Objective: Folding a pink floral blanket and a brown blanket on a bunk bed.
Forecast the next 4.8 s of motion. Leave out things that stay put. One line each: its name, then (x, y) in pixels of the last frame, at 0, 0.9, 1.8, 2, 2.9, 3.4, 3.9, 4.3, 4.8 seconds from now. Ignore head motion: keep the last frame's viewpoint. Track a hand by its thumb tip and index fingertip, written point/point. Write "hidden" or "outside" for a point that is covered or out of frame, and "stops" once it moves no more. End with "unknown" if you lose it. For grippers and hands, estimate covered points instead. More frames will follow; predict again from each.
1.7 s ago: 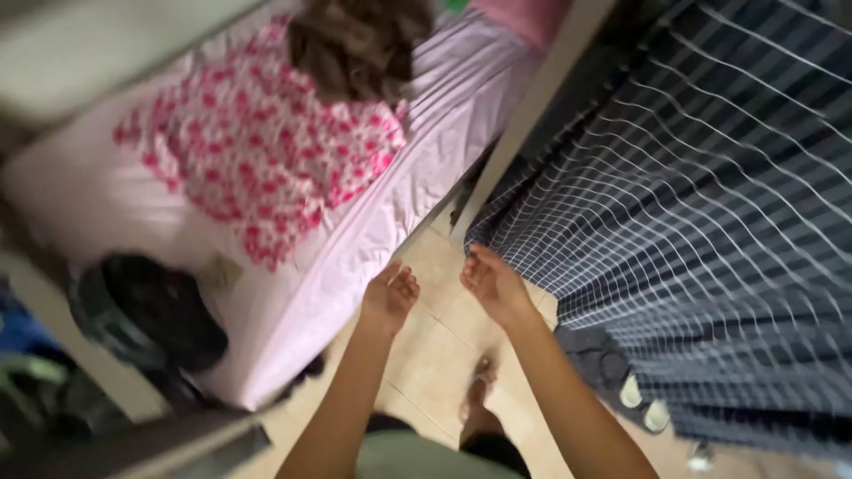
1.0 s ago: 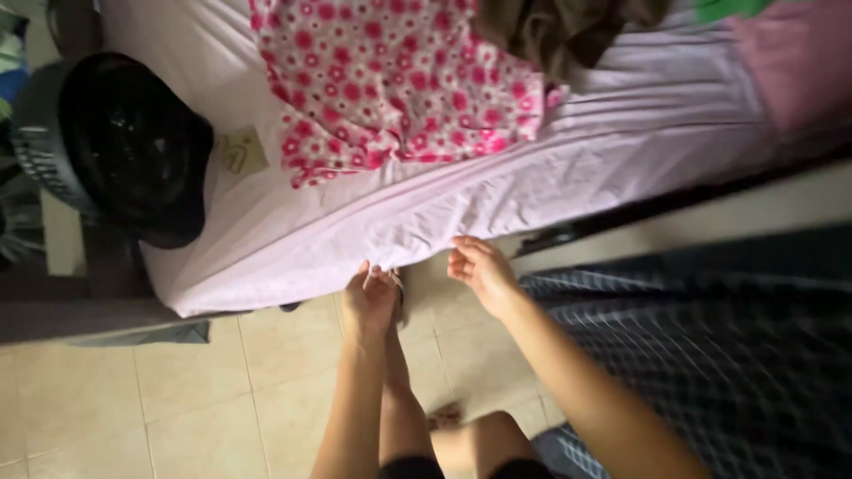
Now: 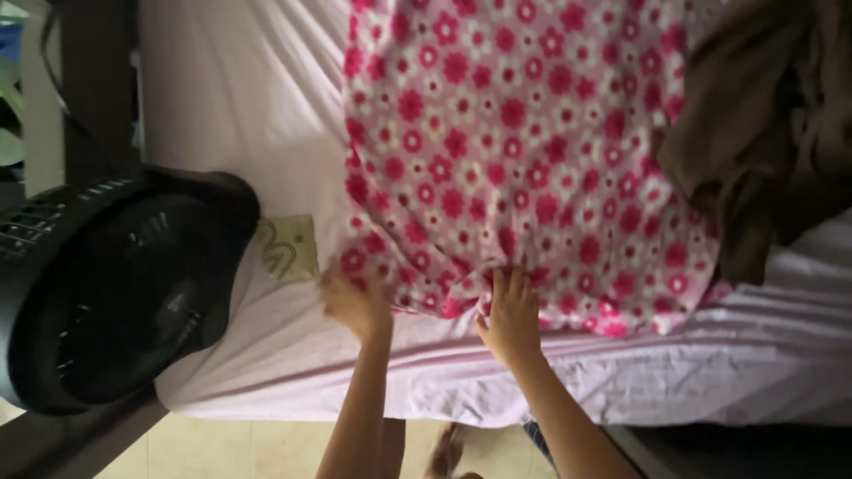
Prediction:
pink floral blanket: (519, 153) (519, 153) (519, 153) (519, 153) (519, 153) (519, 153) (519, 153) (509, 135) (493, 132)
small beige paper bag: (288, 249) (345, 281) (272, 160) (242, 149) (128, 155) (50, 159) (41, 119) hidden hidden
left hand: (375, 274)/(328, 261) (340, 302)/(324, 294) (243, 189)/(209, 182) (246, 174)/(175, 161) (12, 166)/outside (27, 177)/outside (378, 225)/(350, 186) (397, 241)/(354, 230) (392, 234)/(351, 228)
right hand: (479, 314)/(499, 268) (366, 280)/(367, 240) (284, 147)/(287, 138) (251, 136)/(258, 132) (127, 122)/(106, 112) (268, 158)/(258, 150) (489, 241)/(486, 212) (615, 274)/(660, 262) (626, 271)/(643, 279)

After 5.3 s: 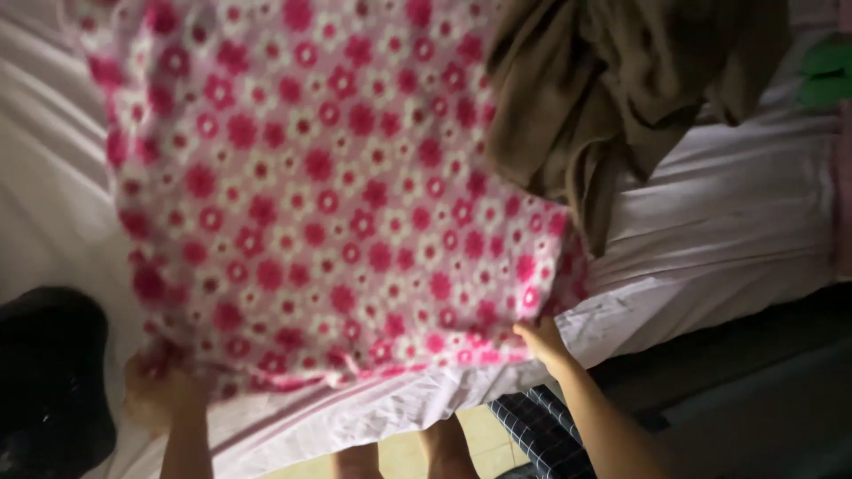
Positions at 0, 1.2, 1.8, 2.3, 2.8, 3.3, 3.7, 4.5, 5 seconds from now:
pink floral blanket: (326, 180) (373, 179) (320, 137) (320, 137) (320, 137) (320, 137) (320, 137) (314, 141) (284, 110)
brown blanket: (626, 87) (626, 87) (626, 87) (626, 87) (655, 75) (694, 126) (710, 128) stops
left hand: (165, 363)/(159, 356) (515, 353)/(521, 347) (433, 246)/(433, 217) (393, 256)/(396, 206) (395, 240)/(385, 204) (452, 151)/(447, 114) (377, 115)/(362, 61) (177, 158)/(128, 122) (105, 129)/(100, 111)
right hand: (516, 324)/(522, 316) (556, 302)/(558, 298) (501, 224)/(509, 185) (460, 158)/(448, 133) (549, 143)/(547, 127) (577, 156)/(580, 161) (514, 112)/(532, 54) outside outside

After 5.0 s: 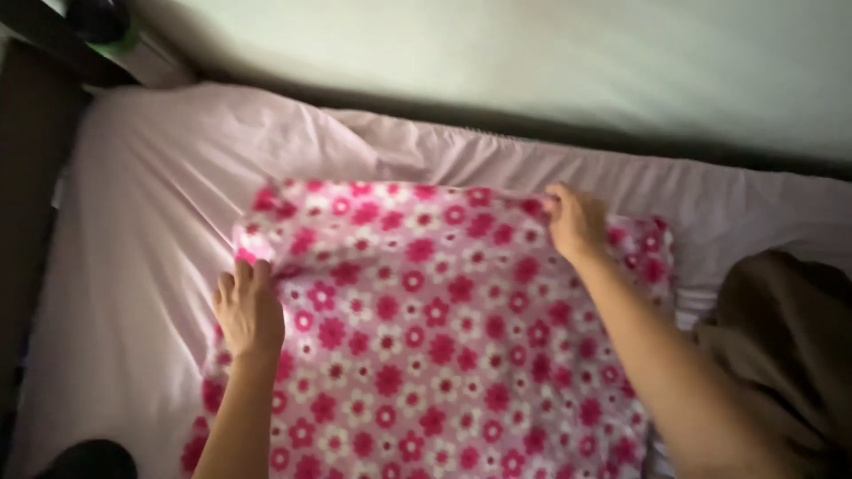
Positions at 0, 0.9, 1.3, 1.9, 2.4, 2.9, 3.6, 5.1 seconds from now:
pink floral blanket: (433, 353) (420, 339) (452, 332) (433, 367) (401, 378) (342, 403) (482, 405) (525, 330)
left hand: (265, 285)/(267, 270) outside outside outside/(396, 443) outside outside/(227, 478) outside (368, 417)/(358, 394)
right hand: (552, 202)/(549, 190) (613, 389)/(645, 369) (611, 383)/(642, 365) (496, 347)/(520, 318) (312, 339)/(340, 286) (436, 383)/(477, 358) (599, 426)/(612, 413) (669, 426)/(649, 429)

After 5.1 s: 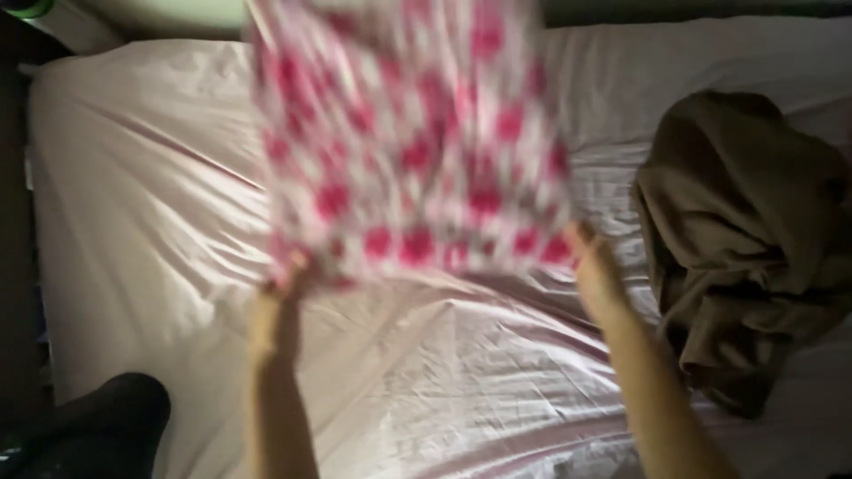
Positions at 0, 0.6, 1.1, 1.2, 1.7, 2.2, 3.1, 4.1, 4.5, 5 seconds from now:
pink floral blanket: (413, 140) (418, 251) (418, 230) stops
brown blanket: (745, 233) (745, 233) (745, 233) (745, 233) (684, 236) (682, 236) (517, 223) (484, 225) (474, 230) (489, 232)
left hand: (300, 261)/(300, 261) (348, 332)/(332, 330) (453, 325)/(435, 269) (459, 315)/(443, 271) (545, 337)/(549, 297) (512, 278)/(533, 287) (170, 306)/(171, 285) (67, 409)/(107, 408) (281, 320)/(223, 297) (328, 355)/(335, 343)
right hand: (574, 225)/(563, 237) (530, 309)/(527, 313) (474, 287)/(479, 247) (482, 294)/(482, 249) (664, 293)/(739, 301) (550, 298)/(547, 263) (538, 305)/(532, 284) (546, 285)/(548, 283) (510, 227)/(496, 226) (522, 277)/(511, 256)

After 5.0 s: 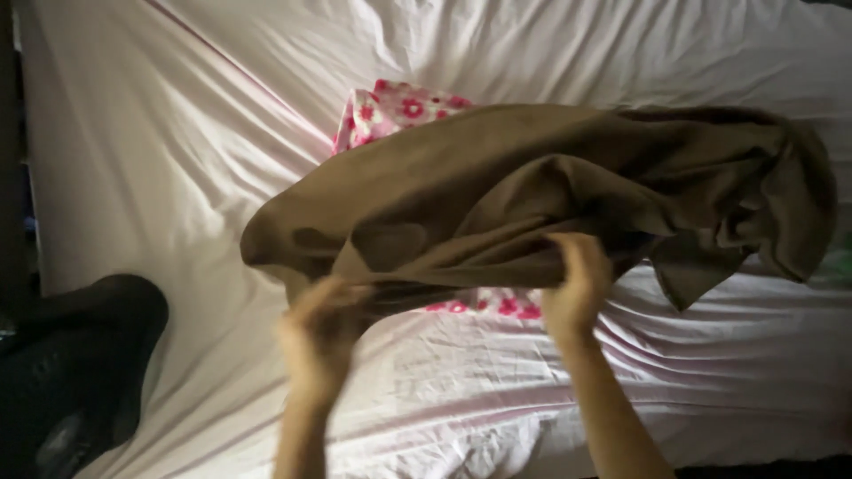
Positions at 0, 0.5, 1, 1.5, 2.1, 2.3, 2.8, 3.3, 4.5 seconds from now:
brown blanket: (532, 206) (506, 221) (499, 225) (507, 216) (504, 213) (499, 196) (488, 200) (478, 201) (421, 267)
left hand: (345, 303)/(353, 292) (233, 294)/(197, 274) (436, 344)/(443, 306) (39, 281)/(77, 265) (394, 210)/(401, 189) (164, 228)/(194, 202) (424, 227)/(387, 156) (221, 220)/(225, 213) (260, 303)/(258, 302)
right hand: (553, 259)/(551, 236) (554, 302)/(539, 275) (463, 349)/(453, 324) (572, 280)/(575, 257) (467, 207)/(464, 190) (556, 205)/(546, 180) (528, 191)/(535, 170) (675, 238)/(662, 239) (404, 239)/(385, 235)

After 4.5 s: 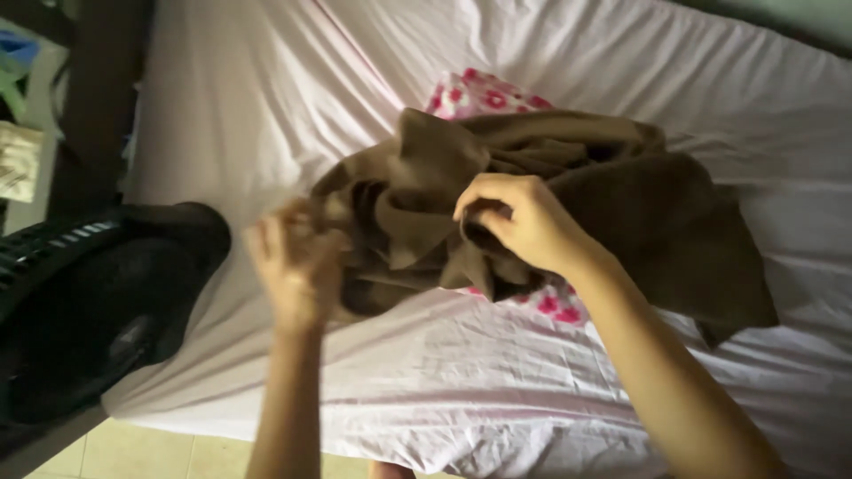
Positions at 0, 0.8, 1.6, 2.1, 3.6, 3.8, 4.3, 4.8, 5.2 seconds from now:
brown blanket: (532, 206) (485, 218) (478, 216) (479, 182) (466, 198) (479, 211) (470, 206) (460, 203) (494, 199)
left hand: (339, 243)/(340, 241) (453, 280)/(459, 260) (364, 228)/(374, 221) (401, 178)/(380, 166) (102, 164)/(96, 151) (151, 197)/(153, 195) (260, 201)/(253, 196) (132, 180)/(131, 172) (334, 162)/(328, 134)
right hand: (477, 211)/(463, 204) (432, 183)/(429, 175) (597, 130)/(600, 122) (656, 149)/(660, 148) (696, 186)/(709, 183) (690, 191)/(701, 192) (696, 199)/(708, 194) (675, 200)/(684, 194) (625, 192)/(632, 169)

